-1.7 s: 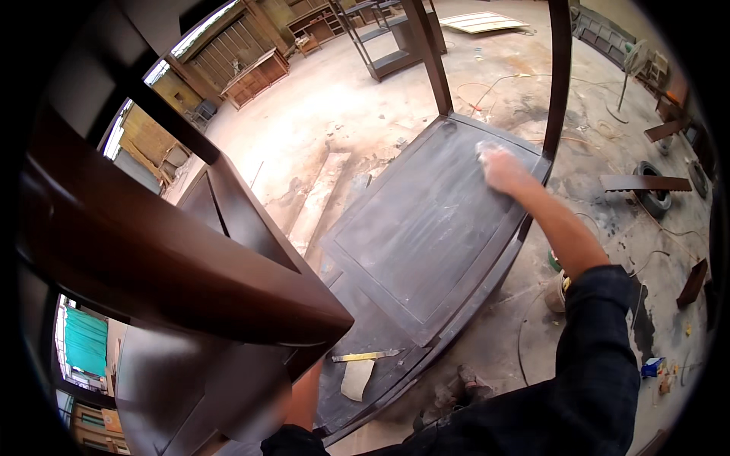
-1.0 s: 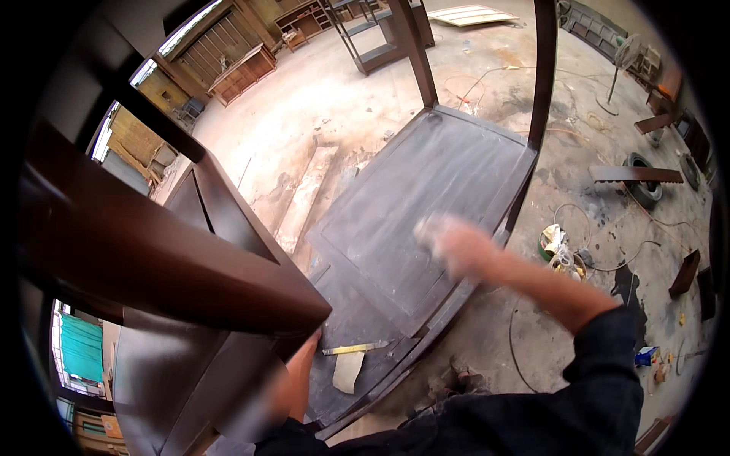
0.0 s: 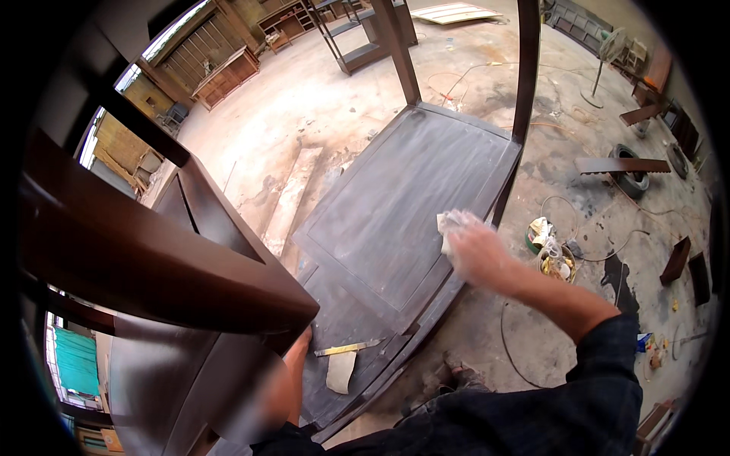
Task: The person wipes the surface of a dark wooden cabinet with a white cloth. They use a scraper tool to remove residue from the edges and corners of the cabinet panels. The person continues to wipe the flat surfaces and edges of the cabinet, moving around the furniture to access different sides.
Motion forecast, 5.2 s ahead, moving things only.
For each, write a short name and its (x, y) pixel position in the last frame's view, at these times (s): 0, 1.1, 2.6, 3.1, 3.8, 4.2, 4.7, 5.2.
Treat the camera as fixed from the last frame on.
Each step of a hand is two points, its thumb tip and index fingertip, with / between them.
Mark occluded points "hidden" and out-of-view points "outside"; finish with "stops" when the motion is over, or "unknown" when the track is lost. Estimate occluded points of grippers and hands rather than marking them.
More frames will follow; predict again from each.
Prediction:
worn pale sandpaper piece: (447, 226) (353, 331) (361, 342) stops
pale sandpaper piece: (341, 370) (343, 366) (355, 387) (389, 390) (399, 389) (386, 361) (376, 314) (367, 310)
left hand: (298, 302)/(291, 297) (356, 365)/(331, 353) (356, 396)/(357, 396) (379, 375)/(394, 360) (387, 364)/(402, 343) (398, 359)/(377, 329) (370, 312)/(376, 283) (316, 269)/(314, 251)
right hand: (453, 230)/(453, 223) (366, 354)/(352, 329) (377, 384)/(375, 385) (410, 372)/(400, 365) (416, 369)/(430, 374) (405, 336)/(417, 340) (431, 188)/(443, 165) (431, 190)/(441, 166)

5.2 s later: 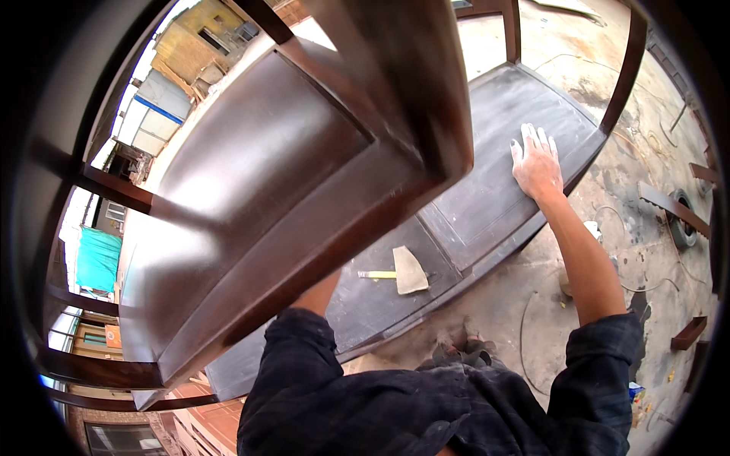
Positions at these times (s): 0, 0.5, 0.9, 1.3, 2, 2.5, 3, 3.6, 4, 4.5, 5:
pale sandpaper piece: (427, 236) (415, 231) (433, 261) (416, 230) (444, 276) (425, 241) (431, 232) (437, 246) (446, 265) (489, 230) (446, 302)
left hand: (378, 188)/(380, 171) (395, 219)/(412, 194) (418, 244)/(439, 224) (416, 243)/(432, 219) (434, 272)/(458, 250) (423, 261)/(448, 236) (418, 240)/(444, 216) (429, 249)/(459, 231) (442, 268)/(469, 241) (471, 245)/(498, 212) (430, 307)/(424, 267)
right hand: (515, 144)/(527, 126) (513, 146)/(526, 130) (514, 148)/(526, 131) (516, 145)/(527, 128) (516, 144)/(528, 127) (516, 145)/(527, 128) (516, 146)/(527, 129) (516, 145)/(527, 129) (515, 145)/(527, 129) (513, 144)/(524, 128) (467, 304)/(466, 268)

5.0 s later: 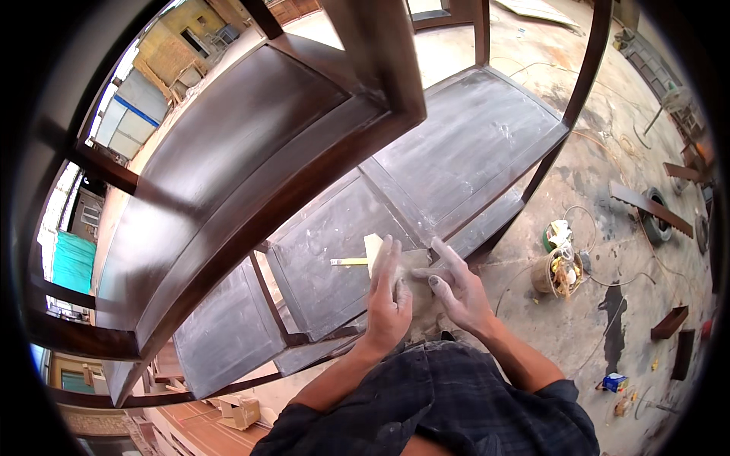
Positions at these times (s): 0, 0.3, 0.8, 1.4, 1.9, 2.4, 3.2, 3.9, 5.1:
pale sandpaper piece: (415, 279) (433, 292) (434, 306) (462, 216) (558, 141) (567, 134) (556, 135) (532, 113) (538, 137)
left hand: (400, 286)/(392, 245) (425, 284)/(414, 256) (429, 277)/(435, 278) (372, 138)/(361, 128) stops
right hand: (435, 280)/(432, 247) (450, 280)/(437, 262) (434, 322)/(438, 270) (480, 227)/(467, 204) (553, 165)/(549, 137) (575, 157)/(568, 132) (554, 152)/(550, 132) (538, 126)/(536, 111) (539, 142)/(542, 135)

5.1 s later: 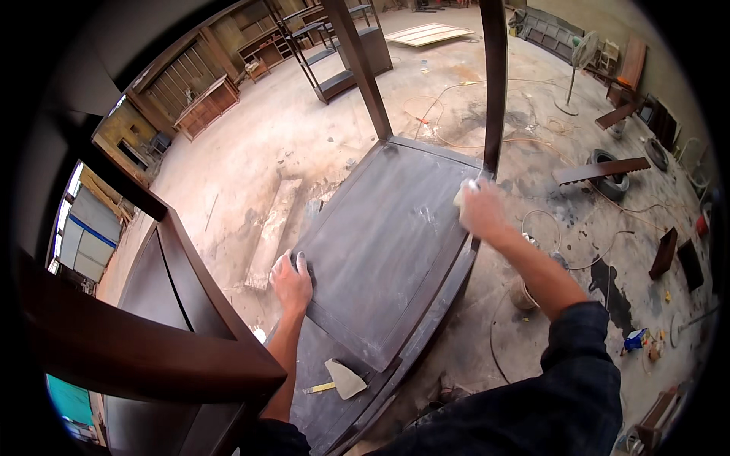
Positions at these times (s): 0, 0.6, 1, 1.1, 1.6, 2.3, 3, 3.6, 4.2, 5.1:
pale sandpaper piece: (464, 194) (461, 189) (460, 171) (445, 196) (454, 169) (438, 171) (392, 226) (430, 191) (444, 190) (428, 232)
right hand: (466, 199)/(468, 190) (463, 198)/(458, 182) (458, 194)/(454, 181) (450, 203)/(444, 189) (455, 189)/(450, 178) (437, 189)/(429, 174) (407, 225)/(398, 211) (430, 213)/(424, 200) (438, 219)/(430, 203) (441, 232)/(440, 223)

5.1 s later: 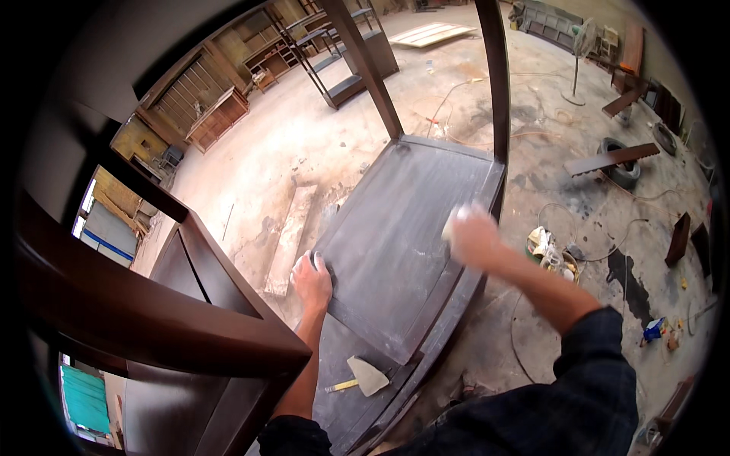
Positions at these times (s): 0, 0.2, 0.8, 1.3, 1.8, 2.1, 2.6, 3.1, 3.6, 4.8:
pale sandpaper piece: (452, 225) (476, 194) (482, 210) (474, 228) (470, 214) (480, 197) (418, 287) (429, 209) (457, 156) (371, 329)
right hand: (464, 224)/(463, 215) (480, 210)/(480, 207) (500, 203)/(481, 198) (488, 236)/(469, 236) (479, 233)/(465, 223) (479, 226)/(474, 216) (437, 281)/(424, 257) (433, 227)/(428, 219) (440, 188)/(439, 181) (400, 303)/(400, 295)

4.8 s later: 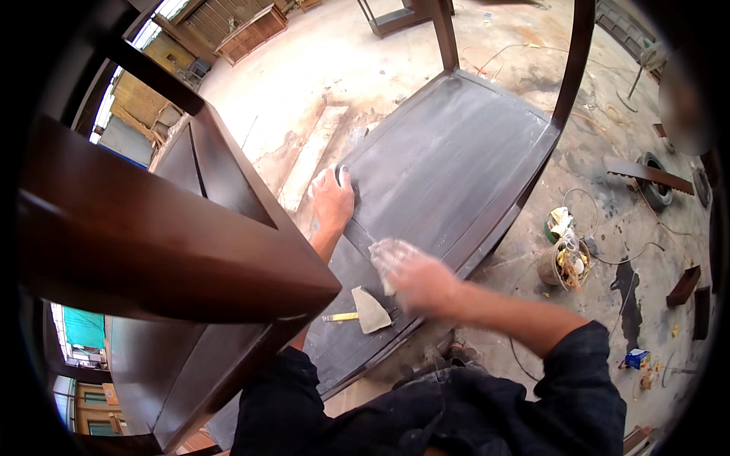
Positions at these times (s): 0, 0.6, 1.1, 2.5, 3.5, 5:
pale sandpaper piece: (382, 262) (460, 173) (423, 224) (440, 207) (424, 258) (414, 305)
right hand: (420, 240)/(421, 232) (447, 214)/(439, 194) (434, 242)/(423, 212) (452, 225)/(450, 212) (440, 261)/(431, 240) (435, 321)/(418, 286)

